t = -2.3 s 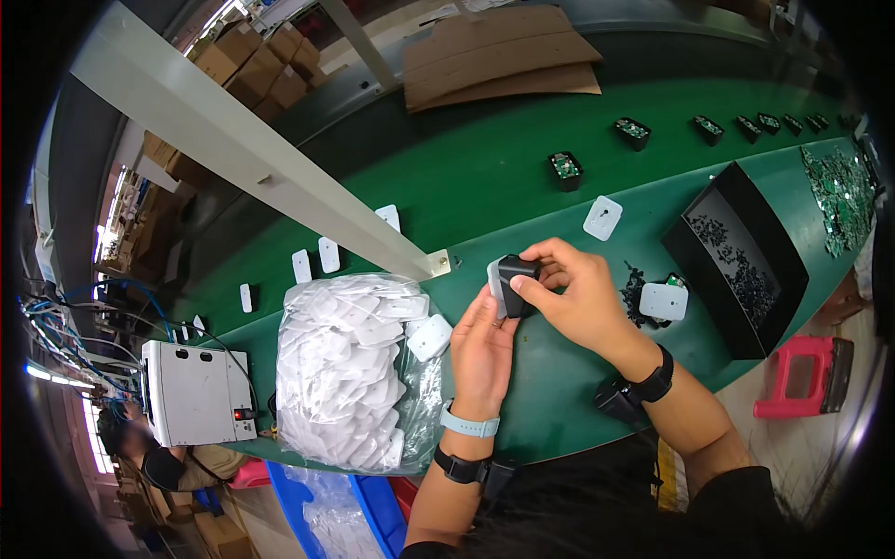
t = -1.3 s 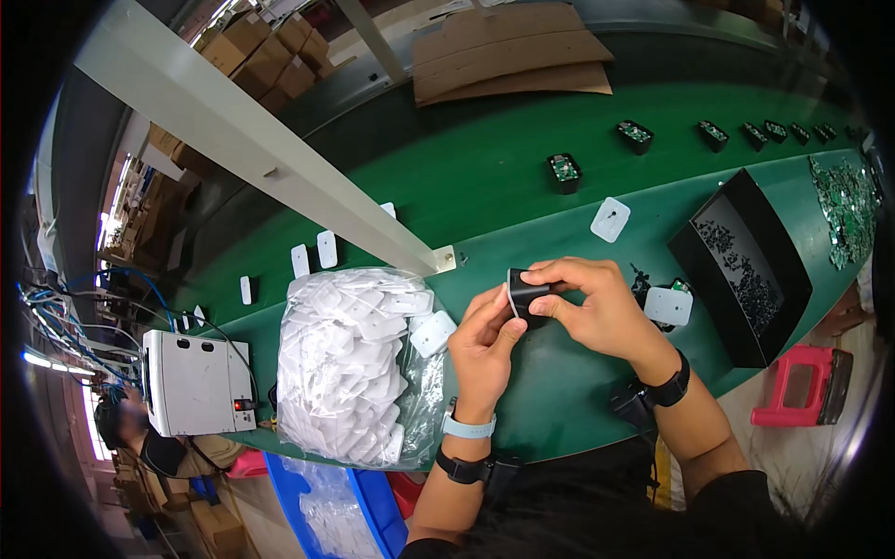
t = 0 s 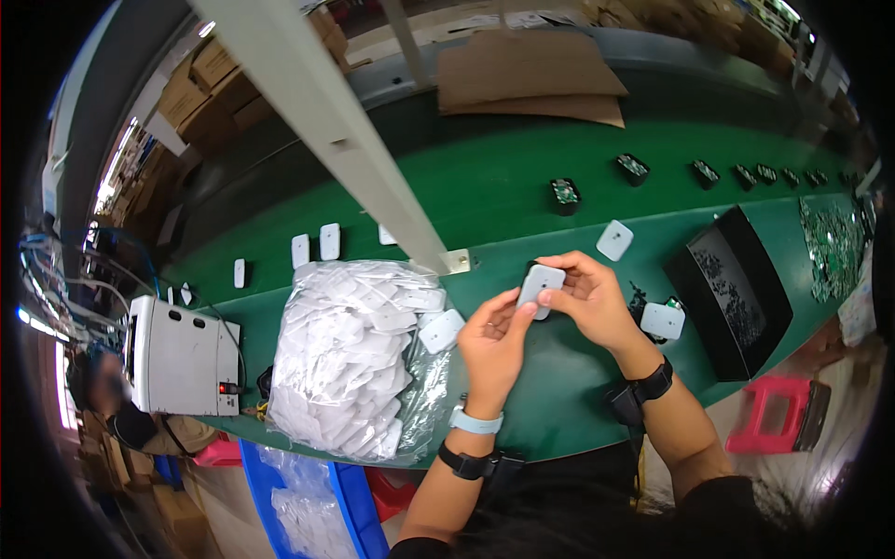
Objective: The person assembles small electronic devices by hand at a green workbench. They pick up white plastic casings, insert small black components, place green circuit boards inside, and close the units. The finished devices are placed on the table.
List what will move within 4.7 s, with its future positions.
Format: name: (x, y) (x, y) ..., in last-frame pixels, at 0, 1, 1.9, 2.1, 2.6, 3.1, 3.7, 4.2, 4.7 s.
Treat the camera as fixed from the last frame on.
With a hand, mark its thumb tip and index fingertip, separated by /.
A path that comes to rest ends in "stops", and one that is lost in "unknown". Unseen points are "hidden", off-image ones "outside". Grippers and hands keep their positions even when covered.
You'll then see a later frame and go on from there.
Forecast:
white plastic cover: (540, 289) (452, 210) stops
white plastic cover: (442, 331) (433, 332) (495, 309) (499, 314) (505, 321) (495, 315) (505, 312) (498, 299) (485, 293)
black housing with circuit board: (564, 194) (564, 194) (564, 194) (564, 194) (564, 194) (564, 194) (564, 194) (557, 254) (540, 292)
small black button: hidden hidden (530, 308) (517, 314) (520, 321) (512, 314) (505, 308) (495, 294) (485, 289)
left hand: (528, 309)/(521, 291) (497, 323)/(491, 304) (510, 329)/(484, 276) (517, 336)/(492, 283) (518, 336)/(497, 291) (496, 320)/(486, 307) (504, 316)/(510, 306) (480, 303)/(500, 287) (470, 306)/(482, 279)
right hand: (543, 297)/(539, 264) (624, 260)/(625, 262) (540, 312)/(541, 303) (529, 323)/(534, 315) (530, 323)/(531, 302) (517, 321)/(519, 295) (525, 225)/(538, 201) (565, 237)/(553, 229) (538, 288)/(533, 263)

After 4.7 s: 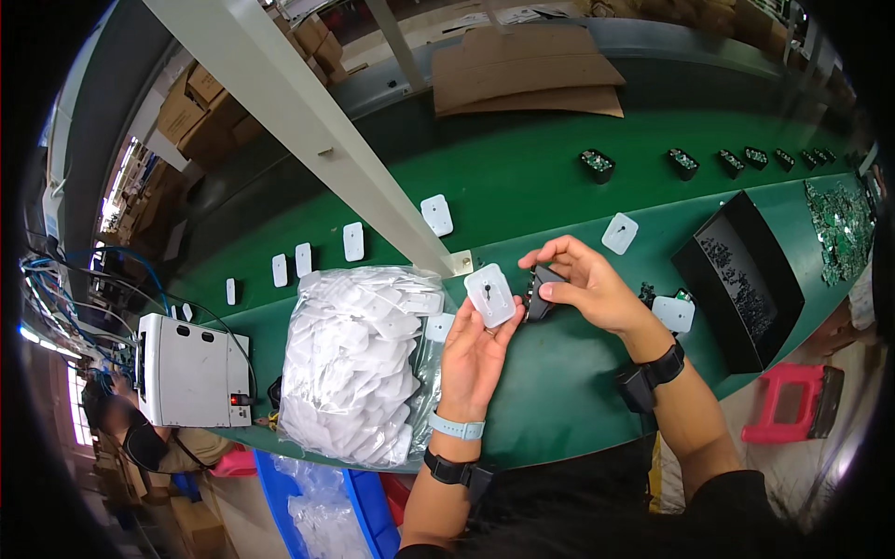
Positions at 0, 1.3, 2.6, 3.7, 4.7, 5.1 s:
white plastic cover: (489, 295) (488, 302) (492, 303) (520, 310) (490, 198) (468, 207)
black housing with circuit board: (543, 292) (538, 301) (544, 294) (538, 311) (519, 186) hidden
left hand: (473, 309)/(485, 281) (488, 318)/(491, 283) (488, 318)/(490, 283) (531, 335)/(522, 300) (522, 325)/(512, 316) (481, 327)/(464, 313)
right hand: (541, 287)/(535, 262) (562, 318)/(539, 293) (561, 312)/(550, 254) (542, 316)/(539, 290) (501, 195)/(506, 173) (624, 209)/(625, 213)

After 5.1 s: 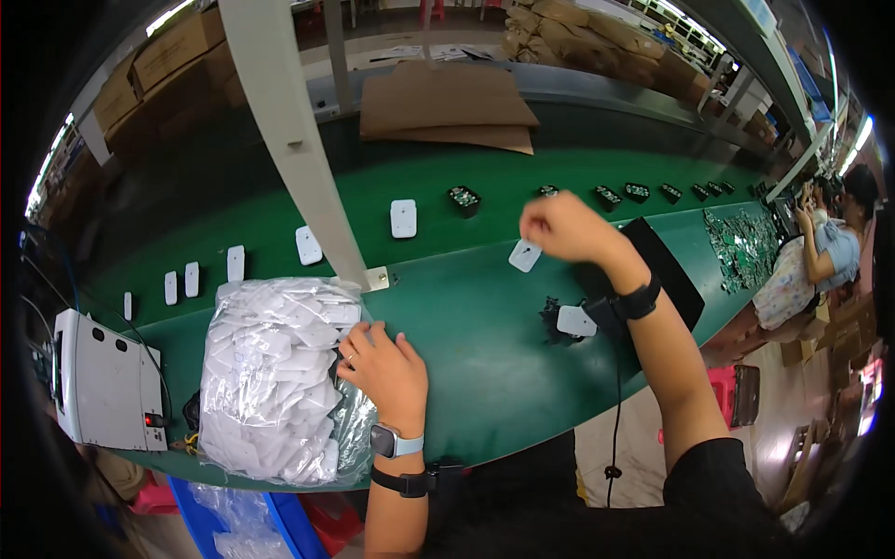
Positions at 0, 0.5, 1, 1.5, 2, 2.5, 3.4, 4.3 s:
white plastic cover: (371, 336) (380, 333) (389, 330) (426, 331) (428, 330) (438, 320) (419, 329) (412, 309)
black housing with circuit board: (464, 200) (464, 200) (464, 200) (464, 200) (464, 200) (464, 200) (464, 200) (466, 300)
small black button: hidden hidden hidden (445, 310) (439, 320) (436, 319) (424, 329) (411, 306)
left hand: (398, 339)/(381, 325) (402, 340)/(398, 324) (397, 321)/(396, 305) (417, 321)/(406, 305) (413, 319)/(425, 313) (433, 334)/(432, 312) (419, 332)/(422, 324) (392, 321)/(409, 306)
right hand: (533, 230)/(533, 234) (550, 295)/(544, 294) (539, 266)/(537, 265) (450, 308)/(443, 301) (446, 322)/(448, 317) (447, 323)/(451, 316) (435, 325)/(437, 311) (460, 312)/(450, 288)

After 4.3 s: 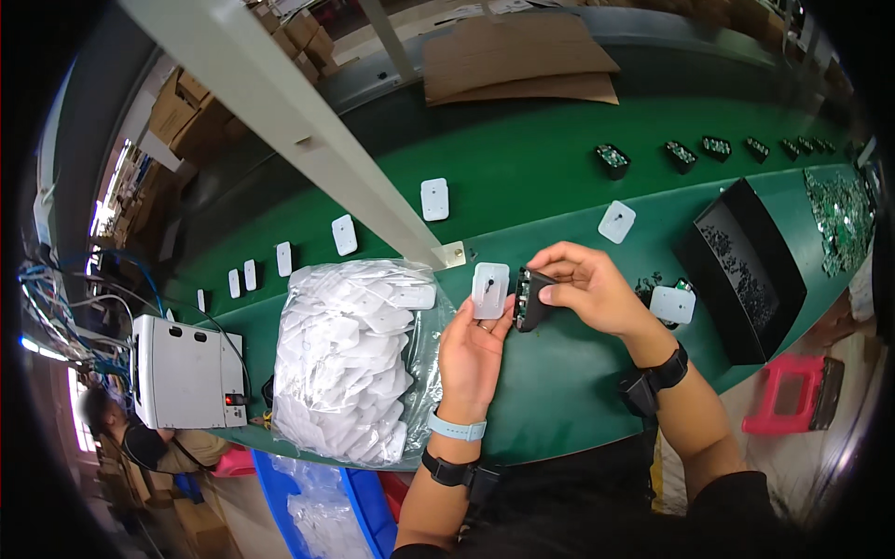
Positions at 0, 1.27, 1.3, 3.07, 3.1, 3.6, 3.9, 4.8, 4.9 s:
white plastic cover: (489, 291) (507, 291) (506, 291) (459, 200) stops
black housing with circuit board: (531, 299) (529, 277) (528, 278) hidden hidden hidden hidden hidden hidden
white plastic cover: (414, 296) (414, 296) (414, 296) (414, 296) (414, 296) (414, 296) (414, 296) (433, 297) (461, 297)
white plastic cover: hidden hidden hidden hidden hidden hidden hidden (422, 300) (444, 276)
left hand: (468, 304)/(488, 285) (509, 314)/(496, 288) (505, 313)/(493, 286) (506, 315)/(502, 308) (503, 315)/(499, 308) (505, 314)/(503, 309) (507, 310)/(505, 308) (449, 313)/(441, 313) (466, 318)/(452, 318)
right hand: (540, 295)/(531, 267) (522, 300)/(516, 269) (519, 303)/(515, 271) (663, 265)/(658, 264) (663, 266)/(658, 264) (651, 272)/(650, 272) (658, 265)/(657, 262) (527, 294)/(521, 289) (524, 298)/(520, 292)

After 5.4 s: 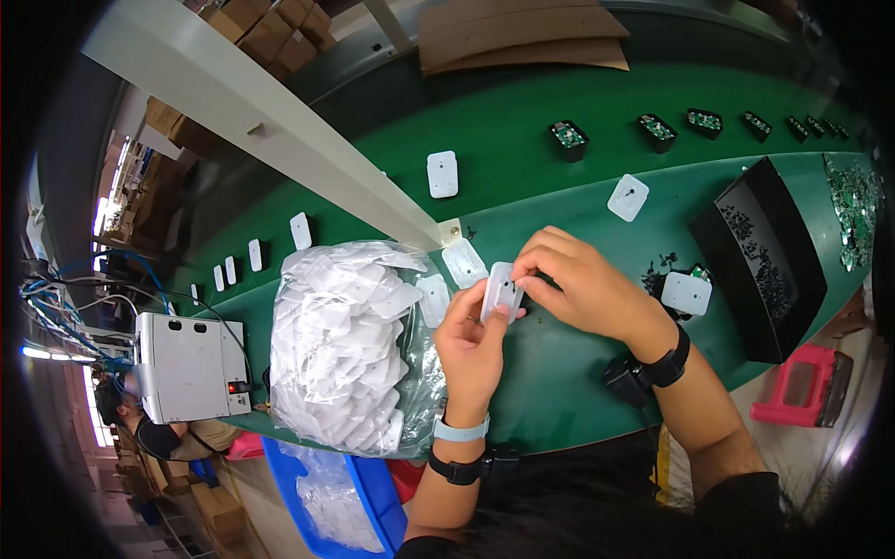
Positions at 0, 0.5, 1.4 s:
black housing with circuit board: (568, 140) (568, 140) (548, 138)
small black button: (513, 284) (506, 284) (492, 277)
left hand: (506, 304)/(497, 273) (507, 301)/(497, 273) (491, 284)/(495, 267)
right hand: (524, 282)/(525, 275) (518, 288)/(522, 275) (548, 152)/(556, 126)

